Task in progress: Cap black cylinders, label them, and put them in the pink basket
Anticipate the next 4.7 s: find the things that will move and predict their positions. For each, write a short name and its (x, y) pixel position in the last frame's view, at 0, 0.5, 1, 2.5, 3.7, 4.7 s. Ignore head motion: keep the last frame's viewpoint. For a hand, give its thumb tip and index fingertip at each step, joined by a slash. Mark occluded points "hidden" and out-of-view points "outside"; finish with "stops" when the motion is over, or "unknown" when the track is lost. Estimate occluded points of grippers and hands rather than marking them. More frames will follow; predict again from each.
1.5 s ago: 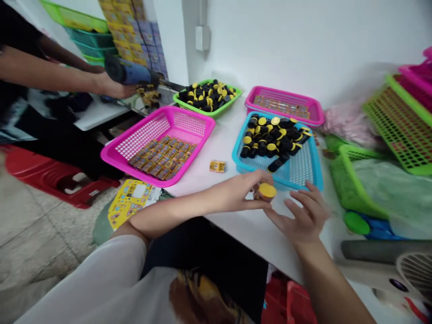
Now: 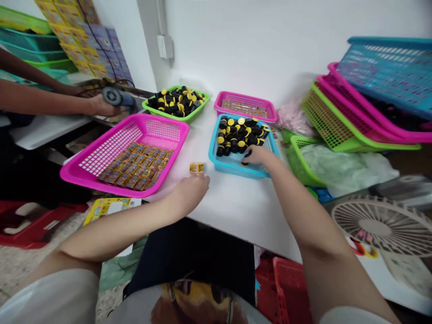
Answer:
black cylinder with yellow cap: (246, 159) (251, 153) (265, 171) (265, 169) (245, 167) (239, 178)
yellow printed label sleeve: hidden hidden (205, 170) (248, 173) (239, 167) hidden
left hand: (203, 186)/(202, 183) (194, 176)/(196, 178) (194, 179)/(203, 176) (247, 170)/(248, 172) (251, 174)/(240, 152) (249, 187)/(247, 167)
right hand: (241, 160)/(245, 159) (241, 156)/(242, 149) (273, 164)/(264, 154) (275, 167)/(266, 159) (238, 184)/(248, 162) (236, 188)/(236, 179)

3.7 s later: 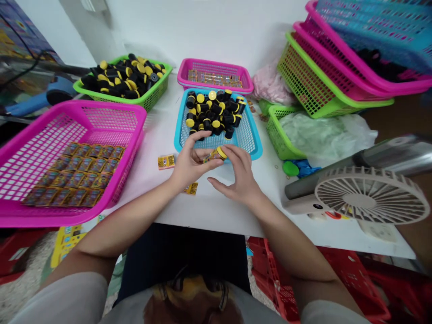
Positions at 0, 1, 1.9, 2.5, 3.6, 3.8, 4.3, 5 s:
black cylinder with yellow cap: (217, 155) (214, 168) (127, 129) hidden hidden hidden hidden hidden
yellow printed label sleeve: (191, 188) (191, 188) (191, 188) (191, 188) (193, 187) (192, 191) (188, 201) (199, 175)
left hand: (224, 164)/(210, 137) (226, 179)/(219, 156) (140, 137)/(134, 133) (152, 157)/(157, 145) (191, 202)/(195, 186) (190, 199)/(196, 189) (189, 224)/(192, 204) (207, 175)/(205, 170)
right hand: (213, 177)/(219, 149) (213, 181)/(209, 172) (217, 169)/(215, 159) (221, 153)/(222, 142) (222, 169)/(221, 172) (223, 167)/(224, 169) (212, 166)/(215, 156) (215, 145)/(211, 129)

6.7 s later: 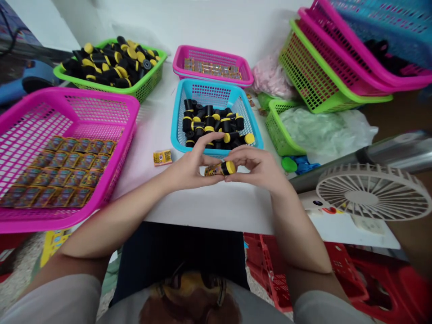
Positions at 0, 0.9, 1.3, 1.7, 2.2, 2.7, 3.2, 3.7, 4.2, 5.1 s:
black cylinder with yellow cap: (225, 168) (214, 160) (207, 165) (208, 169) (173, 188) (100, 121) (107, 129) (113, 137) stops
black cylinder with yellow cap: hidden hidden hidden hidden hidden hidden (236, 126) (231, 132) (237, 140) (236, 156)
yellow printed label sleeve: hidden hidden hidden hidden hidden hidden hidden (161, 158) (184, 181) (223, 169)
left hand: (226, 182)/(225, 138) (226, 165)/(209, 133) (221, 176)/(215, 147) (223, 180)/(220, 142) (185, 194)/(177, 175) (128, 125)/(112, 127) (137, 128)/(134, 120) (161, 171)/(166, 163) (172, 193)/(186, 182) (225, 173)/(218, 134)
right hand: (226, 181)/(225, 163) (217, 172)/(214, 150) (207, 179)/(201, 166) (205, 184)/(201, 174) (210, 180)/(215, 186) (218, 172)/(209, 173) (230, 137)/(231, 123) (221, 137)/(225, 127) (231, 146)/(236, 132) (245, 154)/(246, 155)

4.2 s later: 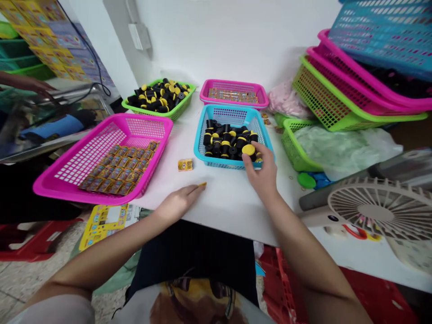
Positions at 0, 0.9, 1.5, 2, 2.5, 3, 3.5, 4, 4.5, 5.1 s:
black cylinder with yellow cap: (248, 152) (246, 165) (243, 164) (238, 167) (229, 166) (225, 172) (220, 180) (222, 175) (201, 187) (139, 140)
yellow printed label sleeve: (201, 185) (236, 177) (232, 172) (226, 171) (223, 169) (224, 176) hidden hidden hidden hidden
left hand: (191, 194)/(203, 186) (237, 179)/(233, 147) (234, 172)/(227, 141) (237, 177)/(227, 144) (234, 175)/(217, 141) (237, 181)/(233, 158) (234, 185)/(233, 164) (233, 180)/(224, 163) (214, 197)/(206, 184) (148, 147)/(146, 144)
right hand: (243, 157)/(248, 145) (253, 162)/(257, 165) (243, 165)/(250, 164) (236, 170)/(249, 173) (226, 178)/(236, 170) (224, 186)/(222, 167) (221, 190)/(219, 175) (222, 183)/(219, 176) (234, 171)/(234, 163) unknown

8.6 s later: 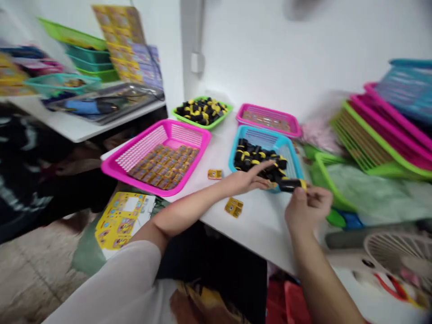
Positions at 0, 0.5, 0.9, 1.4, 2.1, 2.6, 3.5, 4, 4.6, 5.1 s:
black cylinder with yellow cap: (292, 185) (282, 186) (277, 185) (273, 193) (274, 189) (264, 189) (258, 194) (220, 172) hidden hidden
yellow printed label sleeve: (271, 184) (266, 188) (265, 186) hidden hidden (261, 190) hidden hidden hidden hidden
left hand: (265, 188)/(272, 165) (261, 186)/(270, 162) (266, 192)/(266, 159) (266, 195)/(281, 183) (275, 202)/(273, 165) (272, 202)/(268, 171) (272, 210)/(272, 179) (231, 178)/(227, 175) (181, 146)/(180, 147) (233, 200)/(236, 188)
right hand: (295, 190)/(305, 194) (287, 188)/(294, 190) (274, 190)/(280, 178) (266, 196)/(275, 189) (259, 197)/(274, 188) (252, 198)/(263, 188) (253, 200)/(256, 195) (274, 190)/(281, 185) (273, 188)/(271, 184) (242, 164)/(246, 162)

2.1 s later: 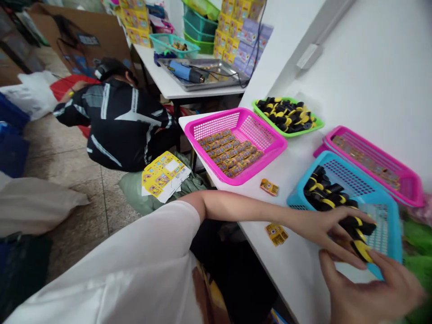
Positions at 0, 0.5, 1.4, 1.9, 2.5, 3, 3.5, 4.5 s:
black cylinder with yellow cap: (359, 249) (335, 237) (329, 239) (305, 192) hidden hidden hidden hidden
black cylinder with yellow cap: hidden hidden hidden hidden hidden (321, 190) (320, 191) (428, 273)
yellow printed label sleeve: (276, 234) (276, 234) (276, 234) (276, 234) (276, 234) (276, 234) (258, 247) (339, 243)
left hand: (356, 266)/(375, 222) (345, 260)/(356, 222) (349, 272)/(369, 238) (317, 206)/(310, 199) (249, 138)/(246, 138) (291, 225)/(296, 214) (254, 246)/(253, 246) (364, 252)/(322, 240)
right hand: (320, 241)/(361, 249) (305, 235)/(335, 236) (313, 240)/(321, 237) (352, 248)/(380, 253) (350, 245)/(351, 238) (311, 192)/(315, 192) (312, 195)/(315, 190) outside/(426, 275)

